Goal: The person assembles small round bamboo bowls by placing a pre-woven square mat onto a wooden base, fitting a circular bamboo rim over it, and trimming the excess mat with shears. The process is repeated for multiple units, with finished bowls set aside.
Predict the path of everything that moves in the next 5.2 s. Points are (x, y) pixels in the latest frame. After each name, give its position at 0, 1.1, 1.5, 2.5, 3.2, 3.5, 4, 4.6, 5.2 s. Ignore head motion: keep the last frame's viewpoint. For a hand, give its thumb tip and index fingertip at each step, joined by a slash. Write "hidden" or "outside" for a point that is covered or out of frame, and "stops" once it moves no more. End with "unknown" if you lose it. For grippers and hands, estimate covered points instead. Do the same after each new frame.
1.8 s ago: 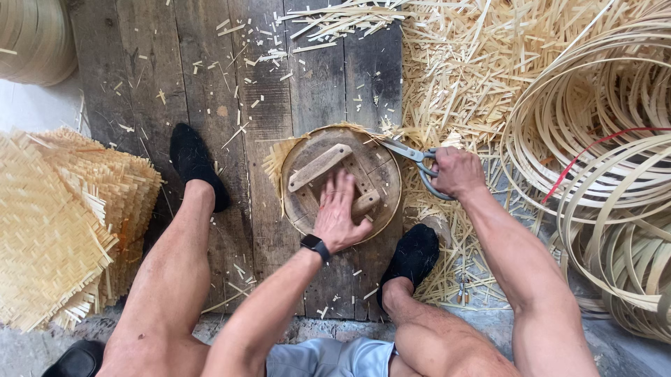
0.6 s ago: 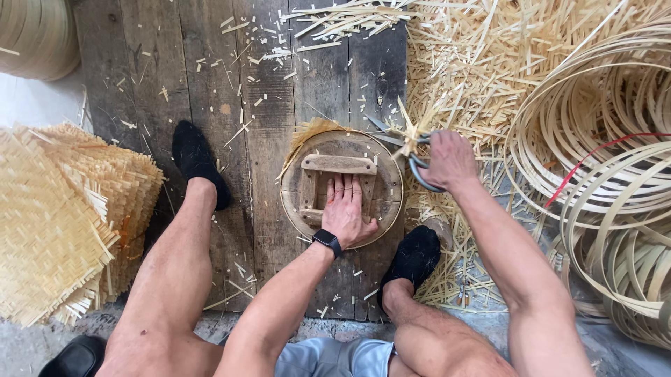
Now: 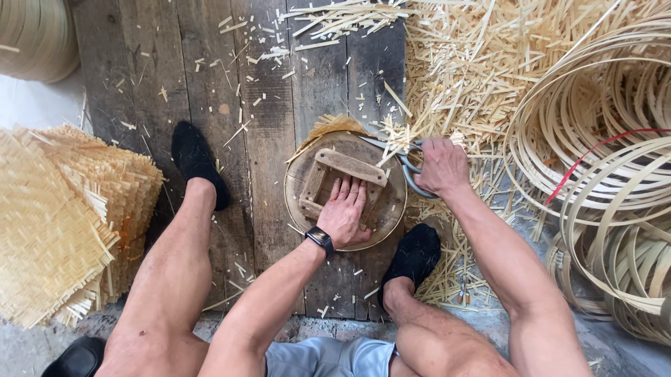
large metal shears: (406, 158) (412, 158) (406, 153) (456, 139) (462, 143) stops
round wooden base with legs: (345, 190) (342, 186) (343, 185) (346, 177) (346, 190) (348, 178) (344, 174) (353, 172) (354, 159)
round woven bamboo bowl: (345, 190) (342, 186) (343, 185) (346, 177) (345, 190) (347, 179) (344, 174) (353, 172) (354, 158)
left hand: (367, 233)/(360, 180) (385, 199)/(347, 159) (382, 209)/(357, 160) (372, 149)/(371, 133) (385, 132)/(377, 130) (350, 108)/(335, 117) (321, 114)/(315, 112) (301, 163)/(296, 165) (318, 192)/(311, 191)
right hand: (424, 169)/(431, 151) (430, 162)/(437, 157) (426, 159)/(435, 157) (448, 164)/(480, 146) (397, 167)/(400, 170) (400, 175)/(404, 176) (402, 174)/(405, 171) (409, 168)/(414, 163) (413, 170)/(417, 160)

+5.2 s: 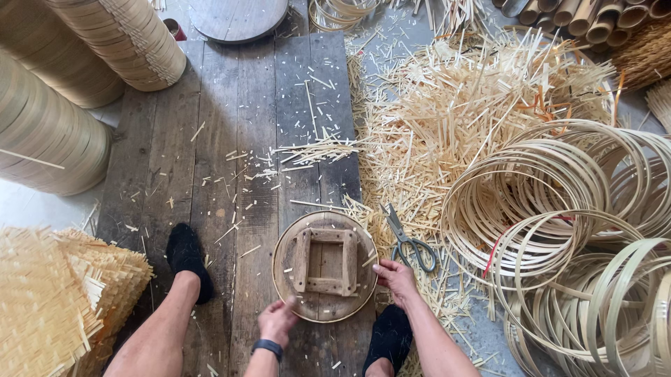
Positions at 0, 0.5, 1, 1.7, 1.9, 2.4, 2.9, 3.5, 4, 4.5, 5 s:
round wooden base with legs: (325, 266) (325, 268) (322, 266) (372, 272) (391, 287) (344, 272) (343, 318) (321, 311) (296, 264) stops
round woven bamboo bowl: (325, 266) (325, 267) (322, 267) (366, 253) (369, 268) (265, 223) (325, 262) (322, 251) (227, 170) (177, 154) (188, 175)
square woven bamboo mat: (37, 304) (37, 304) (37, 304) (37, 304) (37, 304) (37, 304) (37, 304) (37, 304) (37, 304) (37, 304) outside
left hand: (293, 301)/(285, 302) (320, 319)/(317, 319) (296, 297)/(293, 298) (352, 279)/(344, 256) (372, 294)/(361, 261) (204, 225)/(209, 221) (270, 238)/(274, 238) (387, 261)/(373, 240) (237, 231)/(247, 218) (209, 201)/(202, 184) (101, 303)/(31, 326)
right hand: (375, 271)/(377, 265) (374, 274)/(378, 274) (317, 275)/(330, 252) (381, 252)/(365, 246) (406, 265)/(380, 257) (381, 263)/(361, 251) (392, 286)/(371, 277) (401, 294)/(379, 301) (392, 296)/(373, 303) (368, 307)/(364, 316) (328, 315)/(325, 327)

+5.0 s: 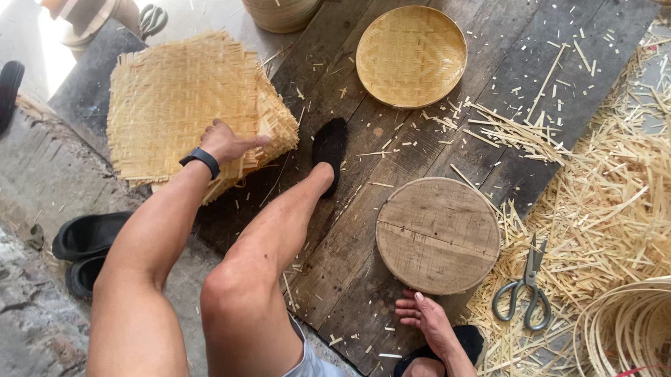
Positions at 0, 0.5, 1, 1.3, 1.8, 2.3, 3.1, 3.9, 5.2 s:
square woven bamboo mat: (183, 107) (159, 112) (417, 162) (452, 243) (439, 240) (462, 246) (436, 231) (448, 245) (448, 245)
circular bamboo rim: hidden hidden hidden hidden hidden hidden hidden outside (544, 289)
left hand: (268, 144)/(212, 121) (194, 138)/(197, 126) (402, 268)/(431, 245) (442, 342)/(451, 329) (375, 210)/(368, 200) (398, 235)/(394, 240) (371, 203)/(371, 193) (383, 180)/(364, 149) (442, 178)/(447, 202)
right hand: (419, 293)/(404, 295) (431, 300)/(417, 298) (485, 305)/(461, 287) (470, 290)/(473, 285) (470, 276)/(485, 275) (415, 270)/(433, 246) (413, 268)/(434, 242) outside outside

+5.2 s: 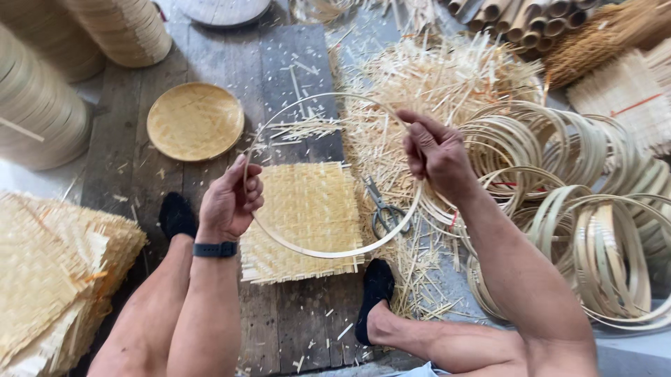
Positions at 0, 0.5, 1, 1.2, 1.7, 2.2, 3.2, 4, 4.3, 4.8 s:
square woven bamboo mat: (301, 221) (301, 221) (301, 221) (301, 221) (301, 221) (301, 221) (301, 221) (312, 185) (314, 199) (317, 217)
circular bamboo rim: (334, 175) (327, 163) (308, 159) (309, 175) (309, 207) (311, 204) (313, 204) (317, 201) (318, 210) (318, 225)
left hand: (238, 160)/(255, 172) (235, 160)/(247, 175) (218, 159)/(231, 171) (238, 182)/(241, 180) (260, 218)/(253, 211) (260, 214)/(254, 208) (263, 213)/(260, 210) (306, 155)/(307, 154) (308, 159)/(308, 164) (308, 167)/(303, 176)
right hand: (413, 131)/(402, 110) (405, 133)/(386, 132) (390, 158)/(381, 146) (372, 177)/(374, 167) (359, 205)/(360, 195) (361, 201)/(363, 195) (361, 203)/(362, 198) (298, 224)/(297, 203) (320, 162)/(320, 162) (342, 172)/(338, 181)

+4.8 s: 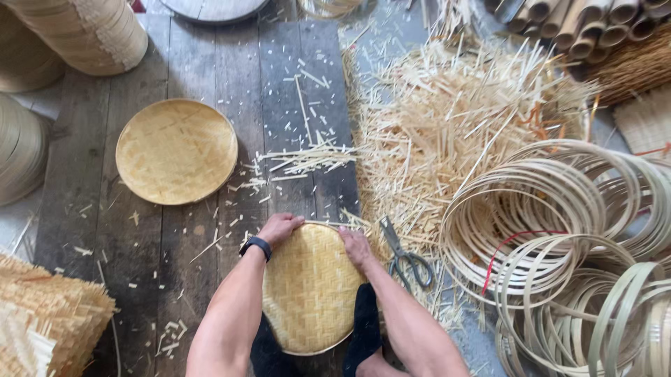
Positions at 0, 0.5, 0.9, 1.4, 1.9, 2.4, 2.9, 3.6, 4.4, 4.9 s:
square woven bamboo mat: (312, 287) (311, 288) (312, 286) (312, 280) (315, 265) (312, 258) (304, 275) (315, 279) (322, 283) (322, 283)
circular bamboo rim: (313, 289) (311, 291) (313, 288) (313, 281) (315, 269) (312, 263) (304, 276) (319, 277) (324, 284) (325, 285)
left hand: (301, 218)/(295, 227) (301, 220)/(297, 228) (269, 222)/(267, 214) (260, 236)/(262, 246) (259, 240)/(251, 240) (251, 258)/(247, 259) (237, 260)/(251, 268) (259, 257)/(248, 269) (309, 291)/(295, 261) (362, 258)/(311, 250)
right hand: (341, 227)/(336, 234) (339, 226)/(343, 248) (276, 216)/(286, 228) (271, 224)/(284, 224) (389, 237)/(394, 231) (421, 296)/(424, 291) (365, 244)/(350, 249) (373, 251)/(377, 245) (347, 275)/(332, 247) (404, 270)/(417, 250)

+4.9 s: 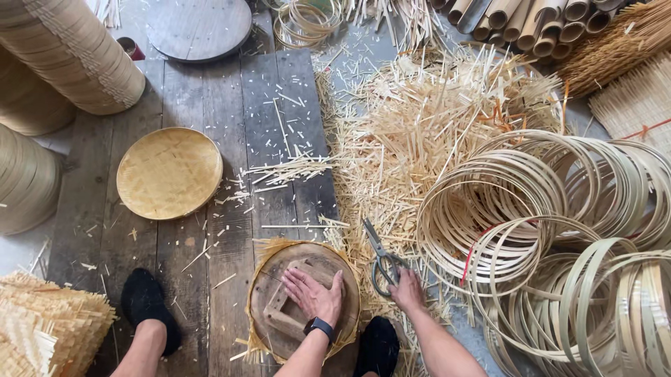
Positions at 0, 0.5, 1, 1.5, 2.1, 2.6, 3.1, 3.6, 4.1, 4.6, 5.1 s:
large metal shears: (382, 259) (391, 294) (374, 283) (374, 277) (363, 280) (352, 284) (356, 281) (364, 284) (372, 287) stops
round wooden base with legs: (304, 301) (297, 293) (300, 298) (301, 295) (307, 306) (296, 310) stops
square woven bamboo mat: (303, 301) (296, 293) (300, 298) (301, 295) (307, 308) (295, 310) stops
circular bamboo rim: (304, 302) (297, 294) (300, 298) (301, 295) (307, 308) (296, 310) stops
left hand: (339, 274)/(290, 269) (334, 278)/(290, 259) (335, 307)/(312, 267) (328, 319)/(316, 272) (328, 339)/(329, 290) (335, 301)/(295, 291) (335, 324)/(302, 292) (328, 345)/(311, 298) (310, 364)/(315, 309) (324, 335)/(297, 293) (333, 332)/(304, 291)
right hand: (389, 284)/(401, 264) (380, 303)/(397, 302) (381, 288)/(388, 283) (380, 281)/(385, 274) (366, 286)/(377, 272) (359, 290)/(370, 278) (365, 288)/(375, 278) (376, 285)/(383, 283) (380, 291)/(387, 287) (379, 292)/(385, 285) (375, 296)/(387, 288)

